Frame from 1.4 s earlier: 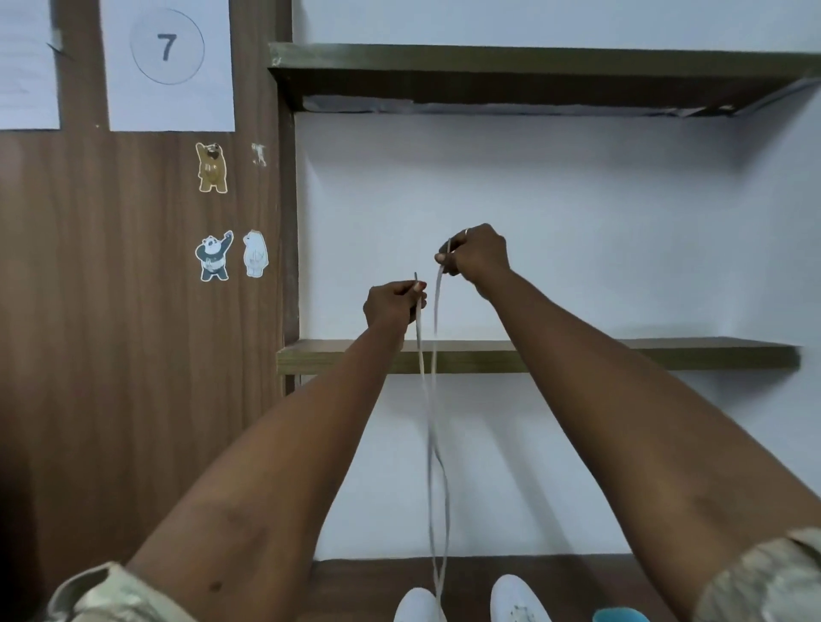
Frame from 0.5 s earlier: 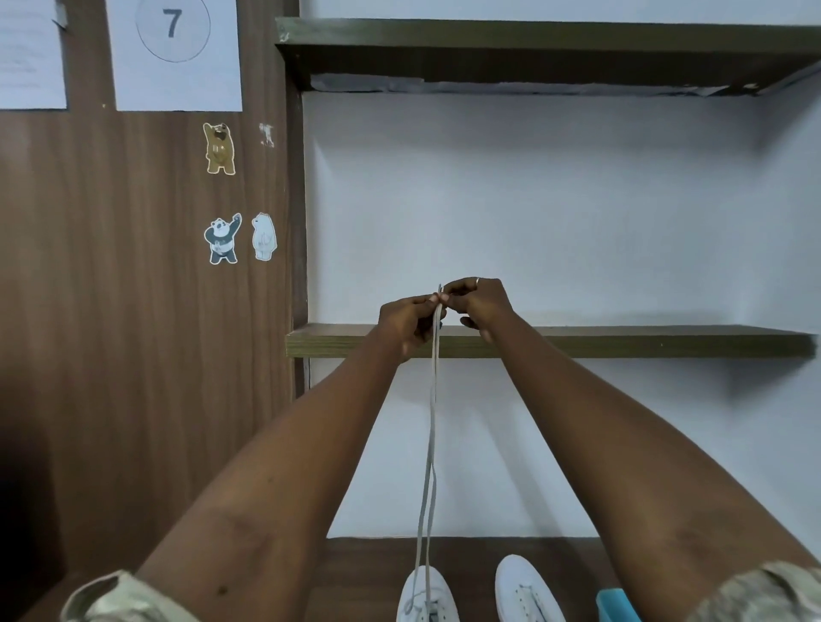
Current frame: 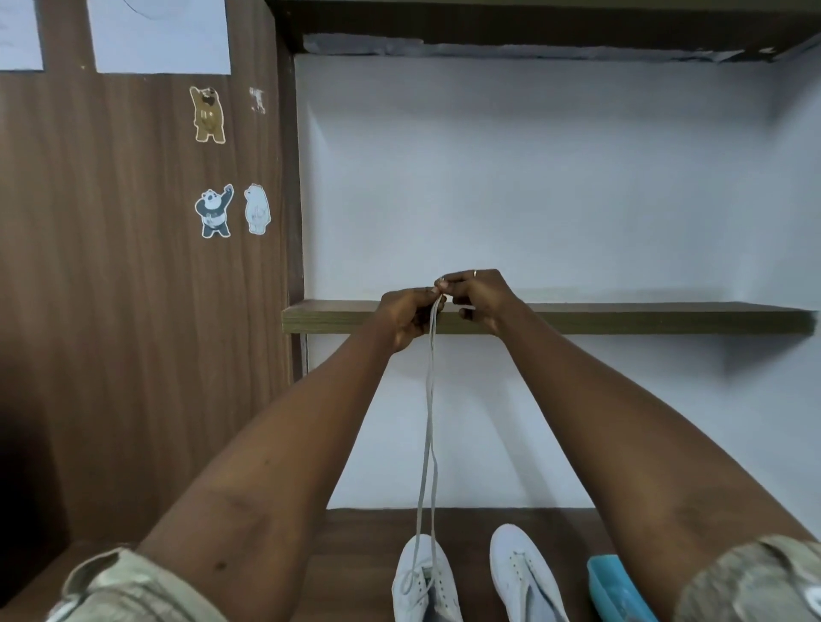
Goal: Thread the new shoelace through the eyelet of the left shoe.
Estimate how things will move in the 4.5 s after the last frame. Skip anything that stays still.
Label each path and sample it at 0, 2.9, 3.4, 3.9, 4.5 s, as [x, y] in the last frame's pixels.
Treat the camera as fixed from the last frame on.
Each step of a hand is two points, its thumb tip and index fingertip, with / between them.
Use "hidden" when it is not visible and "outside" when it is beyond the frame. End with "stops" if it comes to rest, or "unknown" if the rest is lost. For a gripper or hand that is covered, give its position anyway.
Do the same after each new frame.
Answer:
white shoelace: [430, 430] [414, 440] [425, 389] [433, 375] [426, 391]
left hand: [438, 295]/[441, 295] [423, 278]/[434, 277] [429, 206]/[444, 205] [426, 203]/[442, 205] [427, 197]/[435, 202]

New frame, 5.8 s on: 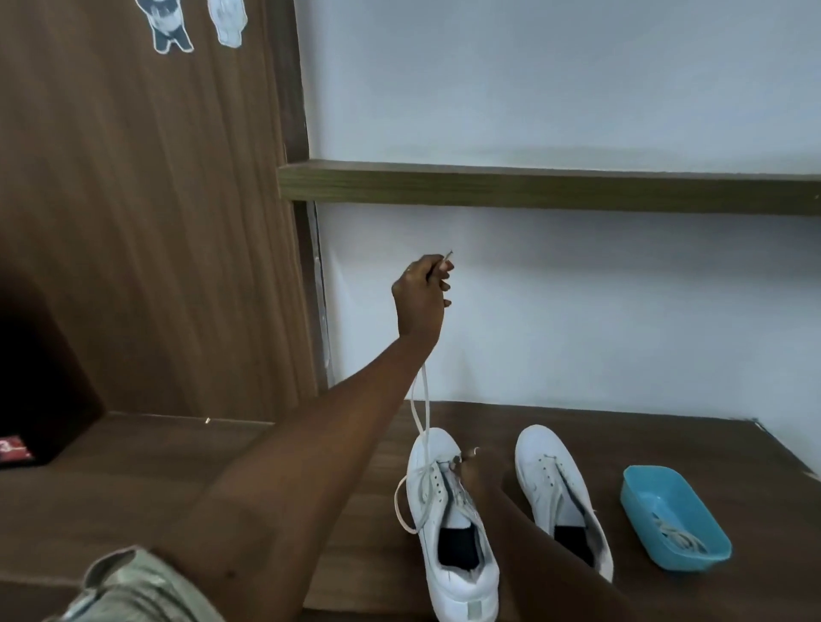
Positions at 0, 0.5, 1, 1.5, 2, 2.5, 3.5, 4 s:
white shoelace: [425, 417] [427, 420] [420, 371] [469, 241] [482, 247] [432, 342] [366, 435] [365, 436]
left hand: [434, 268]/[449, 268] [432, 274]/[448, 273] [454, 191]/[470, 193] outside outside [426, 152]/[443, 161] [439, 468]/[424, 466] [429, 470]/[422, 490]

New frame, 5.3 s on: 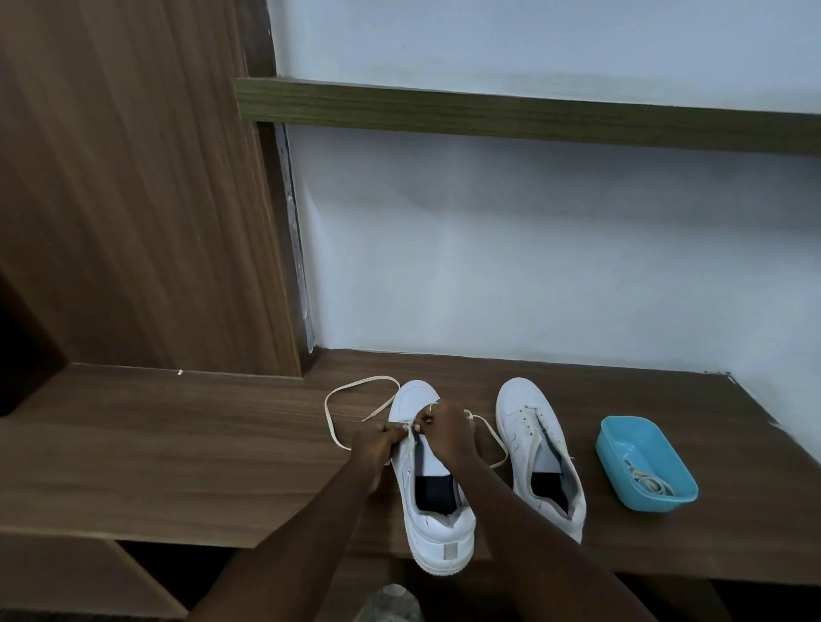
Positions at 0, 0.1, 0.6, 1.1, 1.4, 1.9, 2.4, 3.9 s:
white shoelace: [343, 387] [343, 387] [343, 389] [357, 439] [357, 444] [333, 435] [342, 445] [359, 445]
left hand: [404, 432]/[402, 443] [401, 429]/[398, 438] [392, 424]/[401, 434] [308, 446]/[303, 447] [293, 451]/[282, 452] [399, 427]/[398, 429] [285, 454]/[286, 446] [331, 435]/[333, 429]
right hand: [425, 421]/[415, 426] [426, 424]/[417, 418] [431, 430]/[445, 436] [431, 432]/[455, 446] [428, 435]/[444, 448] [434, 433]/[450, 441] [433, 434]/[446, 443] [444, 431]/[452, 438]

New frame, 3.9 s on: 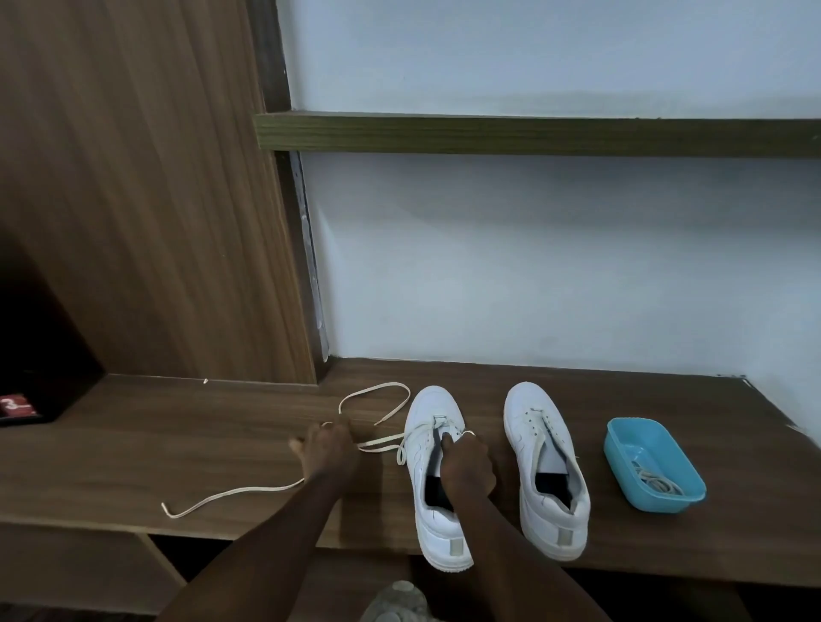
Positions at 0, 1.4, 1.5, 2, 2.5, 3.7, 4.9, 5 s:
white shoelace: [369, 445] [350, 430] [350, 430] [350, 430] [350, 430] [429, 398] [436, 366] [429, 388]
left hand: [344, 436]/[345, 431] [416, 435]/[415, 425] [415, 435]/[416, 425] [414, 444]/[422, 442] [403, 453]/[403, 444] [422, 381]/[430, 390] [440, 411]/[441, 405] [452, 361]/[454, 364]
right hand: [450, 431]/[459, 439] [446, 428]/[456, 432] [449, 429]/[460, 434] [456, 426]/[452, 435] [427, 406]/[429, 406] [435, 367]/[425, 367] [460, 262]/[475, 246] [447, 278]/[471, 262]

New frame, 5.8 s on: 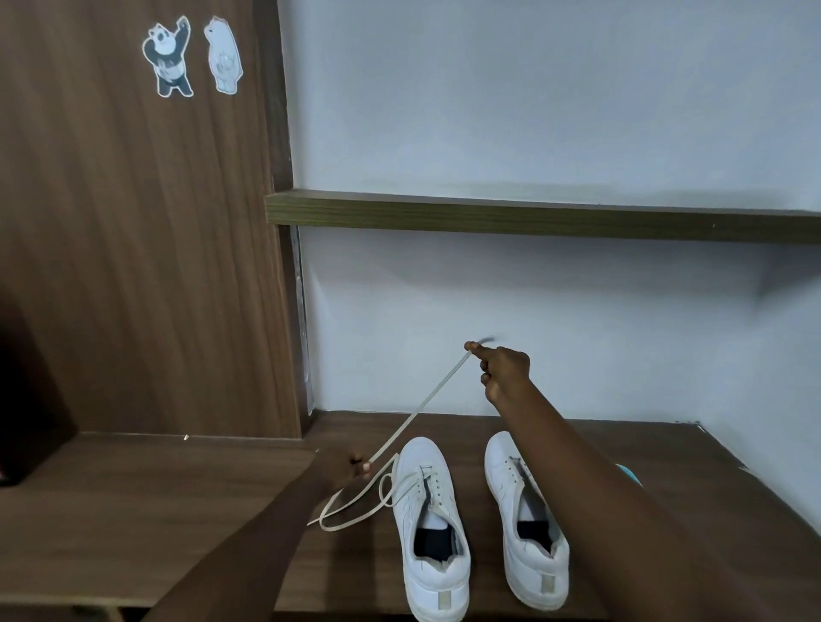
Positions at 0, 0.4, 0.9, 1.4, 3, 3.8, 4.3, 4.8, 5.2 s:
white shoelace: [384, 449] [376, 457] [385, 494] [352, 505] stops
left hand: [360, 466]/[353, 471] [350, 476]/[353, 483] [430, 410]/[433, 415] [422, 483]/[431, 490] [463, 538]/[442, 529] [419, 492]/[430, 494] [426, 486]/[430, 492] [427, 479]/[424, 487] [418, 486]/[426, 492]
right hand: [470, 360]/[484, 356] [467, 350]/[484, 344] [432, 408]/[432, 403] [430, 485]/[432, 482] [452, 497]/[452, 500] [462, 487]/[451, 489] [444, 482]/[445, 479] [469, 455]/[462, 452] [501, 432]/[498, 425]

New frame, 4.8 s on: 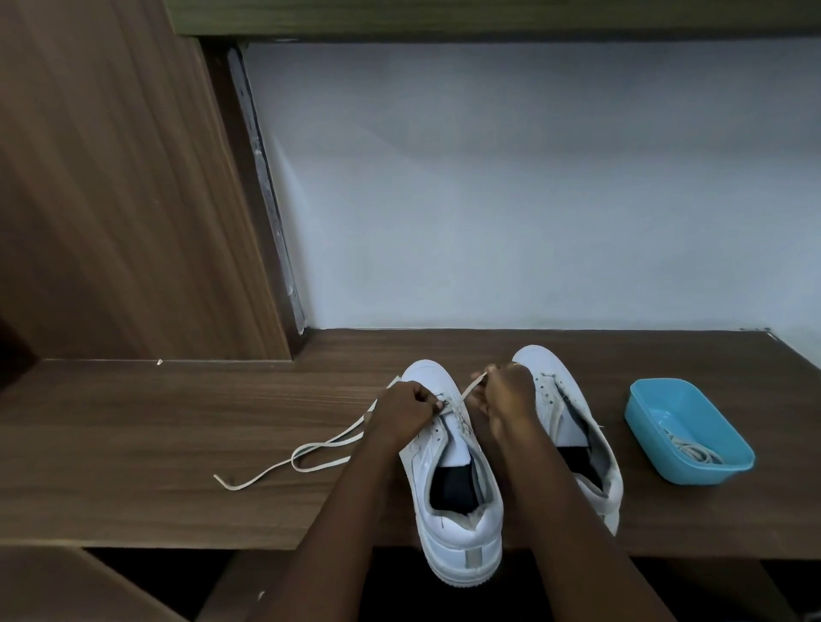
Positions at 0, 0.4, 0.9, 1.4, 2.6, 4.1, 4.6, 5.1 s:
white shoelace: [344, 439] [339, 440] [325, 446] [483, 392] [347, 433] stops
white sneaker: [450, 472] [449, 472] [453, 473] [451, 474] [451, 475] [451, 474] [443, 456] [442, 454]
left hand: [439, 402]/[434, 411] [427, 410]/[437, 418] [454, 410]/[435, 399] [454, 424]/[420, 392] [451, 413]/[420, 389] [423, 409]/[421, 418] [412, 393]/[409, 402] [408, 404]/[406, 427]
right hand: [491, 373]/[483, 369] [534, 344]/[531, 335] [469, 396]/[469, 403] [544, 353]/[540, 354] [462, 396]/[446, 392] [460, 409]/[460, 408] [469, 396]/[473, 397] [465, 399]/[470, 400]

